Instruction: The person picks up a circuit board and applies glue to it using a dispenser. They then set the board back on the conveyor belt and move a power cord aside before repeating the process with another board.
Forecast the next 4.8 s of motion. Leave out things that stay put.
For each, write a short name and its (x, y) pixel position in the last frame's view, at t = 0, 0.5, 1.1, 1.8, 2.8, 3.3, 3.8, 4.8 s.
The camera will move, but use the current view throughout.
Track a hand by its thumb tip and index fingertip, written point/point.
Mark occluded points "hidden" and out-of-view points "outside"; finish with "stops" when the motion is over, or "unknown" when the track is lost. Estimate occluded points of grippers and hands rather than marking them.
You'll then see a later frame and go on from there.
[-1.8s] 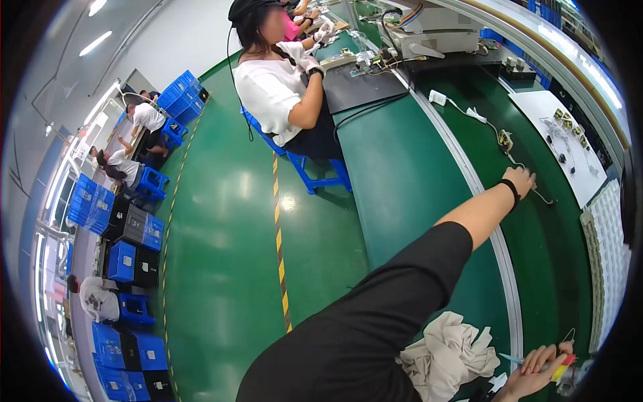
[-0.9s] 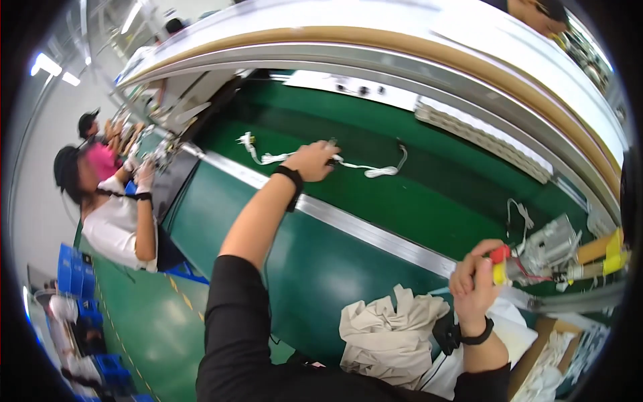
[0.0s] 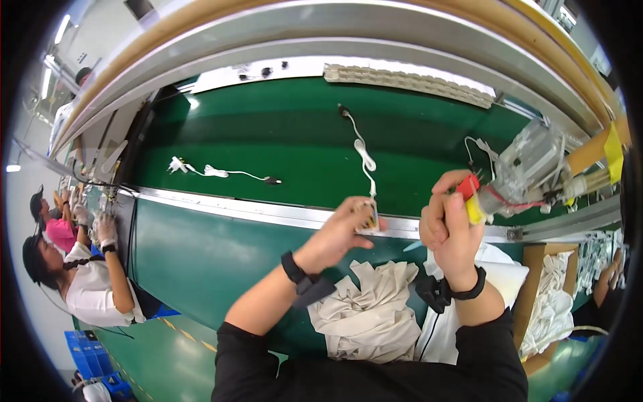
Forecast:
glue dispenser with blue nozzle: (497, 193) (455, 186) (436, 184) (416, 208) (406, 212) (428, 217) (447, 215) (454, 209)
circuit board in white adapter shell with cord: (368, 214) (386, 236) (374, 227) (360, 228) (371, 203) (377, 191) (393, 187) (393, 187)
circuit board in white adapter shell with cord: (178, 165) (178, 165) (178, 165) (178, 165) (178, 165) (178, 165) (178, 165) (357, 220)
left hand: (366, 203)/(374, 205) (393, 246)/(401, 226) (386, 239)/(394, 220) (372, 234)/(380, 217) unknown
right hand: (455, 192)/(440, 189) (435, 174)/(422, 180) (429, 169)/(413, 175) (412, 200)/(400, 202) (406, 207)/(392, 203) (424, 207)/(399, 193) (428, 205)/(409, 193) (431, 197)/(413, 191)

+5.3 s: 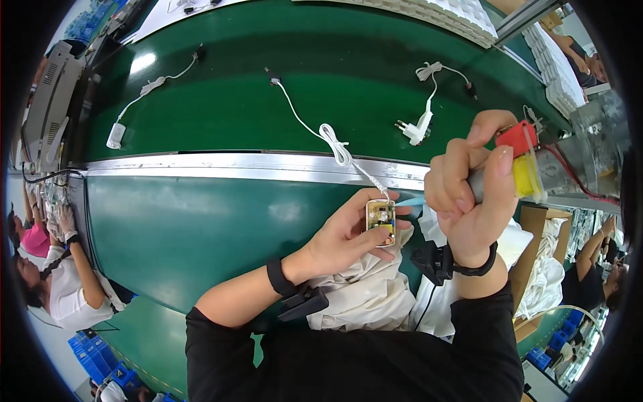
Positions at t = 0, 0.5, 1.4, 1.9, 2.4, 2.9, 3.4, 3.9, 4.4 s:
glue dispenser with blue nozzle: (537, 173) (518, 171) (484, 176) (482, 195) (502, 175) (586, 151) (590, 148) (593, 153) (596, 156)
circuit board in white adapter shell with cord: (380, 221) (372, 213) (360, 198) (370, 204) (374, 198) hidden hidden hidden hidden
circuit board in white adapter shell with cord: (116, 136) (116, 136) (116, 136) (116, 136) (116, 136) (116, 136) (138, 128) (163, 121) (352, 95)
right hand: (510, 141)/(473, 130) (505, 142)/(462, 140) (466, 163)/(431, 152) (458, 192)/(435, 175) (483, 179)/(441, 142) (585, 184)/(571, 154) (596, 186)/(590, 147) (598, 187)/(592, 165) (601, 188)/(595, 166)

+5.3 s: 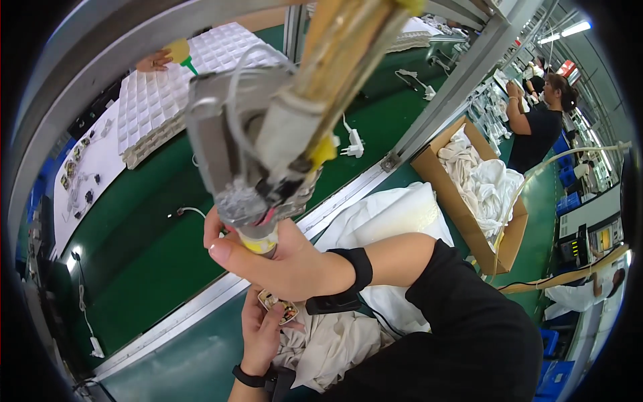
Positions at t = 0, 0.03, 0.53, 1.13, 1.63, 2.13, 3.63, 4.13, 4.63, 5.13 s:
glue dispenser with blue nozzle: (249, 206) (244, 210) (221, 279) (218, 299) (207, 331) (206, 341) (234, 347) (234, 351) (218, 294) (217, 300)
circuit board in white adapter shell with cord: (278, 307) (276, 308) (244, 326) (237, 326) (229, 331) (221, 335) (188, 288) stops
circuit board in white adapter shell with cord: (96, 348) (96, 348) (96, 348) (96, 348) (96, 348) (96, 348) (96, 348) (133, 346) (223, 352) (224, 348)
left hand: (276, 303)/(275, 284) (276, 305)/(273, 285) (263, 323)/(257, 297) (255, 319)/(252, 298) unknown
right hand: (215, 248)/(212, 243) (213, 252)/(211, 246) (192, 288)/(200, 278) (197, 301)/(195, 280) (193, 336)/(205, 312) (195, 349)/(206, 318) (201, 358)/(197, 322) (199, 354)/(194, 327) (192, 294)/(196, 284) (190, 302)/(201, 290)

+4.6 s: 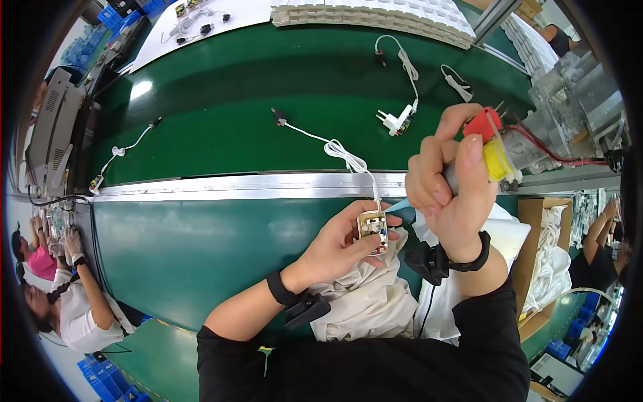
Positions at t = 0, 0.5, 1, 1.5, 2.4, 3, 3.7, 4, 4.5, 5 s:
glue dispenser with blue nozzle: (510, 154) (501, 159) (488, 196) (487, 193) (503, 203) (519, 233) (514, 277) (520, 262) (534, 253) (550, 181)
circuit board in white adapter shell with cord: (373, 231) (374, 230) (359, 218) (357, 220) (375, 224) (391, 143) (351, 216) stops
circuit board in white adapter shell with cord: (96, 184) (96, 184) (96, 184) (96, 184) (96, 184) (96, 184) (92, 183) (116, 163) (153, 156) (361, 231)
left hand: (380, 239)/(389, 207) (379, 239)/(391, 207) (365, 220)/(376, 194) (364, 220)/(376, 194) (368, 220)/(384, 194) (386, 151)/(388, 120) (132, 166)/(131, 148) (154, 134)/(146, 108) (171, 156)/(163, 152) (363, 211)/(364, 193)
right hand: (480, 132)/(441, 130) (465, 138)/(436, 140) (463, 183)/(426, 170) (456, 199)/(419, 180) (465, 208)/(419, 168) (484, 231)/(422, 178) (454, 280)/(400, 224) (469, 255)/(419, 213) (478, 258)/(425, 212) (500, 156)/(460, 145)

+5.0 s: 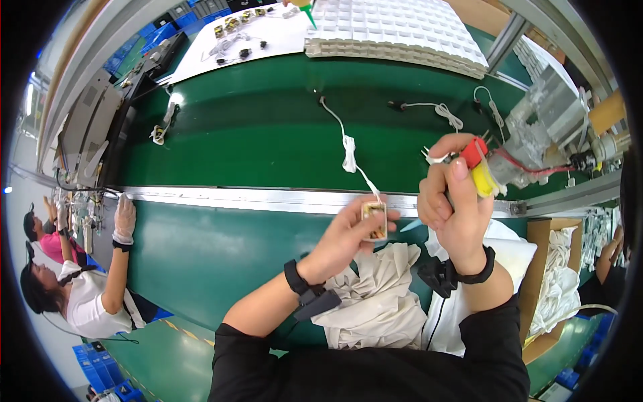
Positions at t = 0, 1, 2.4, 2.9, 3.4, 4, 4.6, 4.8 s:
glue dispenser with blue nozzle: (502, 171) (474, 160) (442, 188) (462, 182) (477, 187) (479, 182) (493, 198) (495, 195)
circuit board in white adapter shell with cord: (374, 221) (388, 247) (392, 242) (391, 189) (442, 161) stops
circuit board in white adapter shell with cord: (158, 134) (158, 134) (158, 134) (158, 134) (158, 134) (191, 135) (177, 121) (205, 121)
left hand: (377, 212)/(379, 199) (394, 236)/(401, 212) (372, 211)/(390, 199) (386, 187)/(391, 158) (295, 123)/(286, 104) (189, 136)/(186, 130) (195, 129)/(185, 117) (223, 112)/(212, 112)
right hand: (459, 156)/(437, 154) (447, 142)/(428, 150) (418, 186)/(407, 180) (435, 176)/(411, 162) (439, 181)/(418, 167) (438, 178)/(418, 166) (450, 192)/(428, 181) (451, 191)/(431, 178)

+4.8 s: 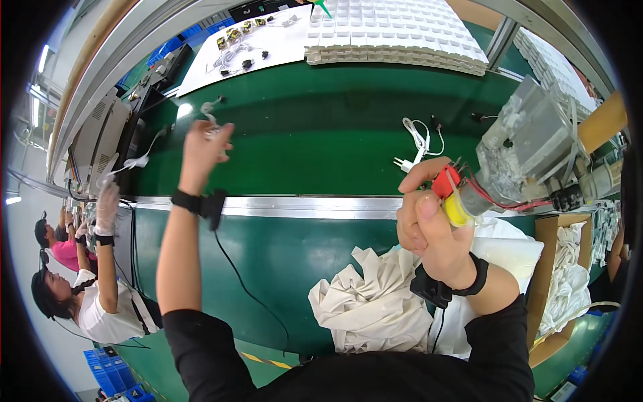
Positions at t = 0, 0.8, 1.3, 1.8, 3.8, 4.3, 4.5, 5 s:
glue dispenser with blue nozzle: (474, 199) (461, 161) (456, 162) (435, 185) (530, 137) (534, 156) (539, 160) (542, 165)
circuit board in white adapter shell with cord: (211, 134) (386, 230) (388, 233) (374, 224) hidden (535, 179) stops
left hand: (226, 126)/(217, 125) (392, 238)/(400, 213) (392, 239)/(401, 213) (376, 226)/(386, 204) (449, 144)/(443, 124) unknown
right hand: (426, 197)/(412, 185) (424, 155)/(418, 157) (428, 155)/(415, 155) (415, 176)/(402, 173) (529, 159)/(514, 140) (531, 175)/(520, 173) (536, 182)/(524, 182) (540, 185)/(528, 190)

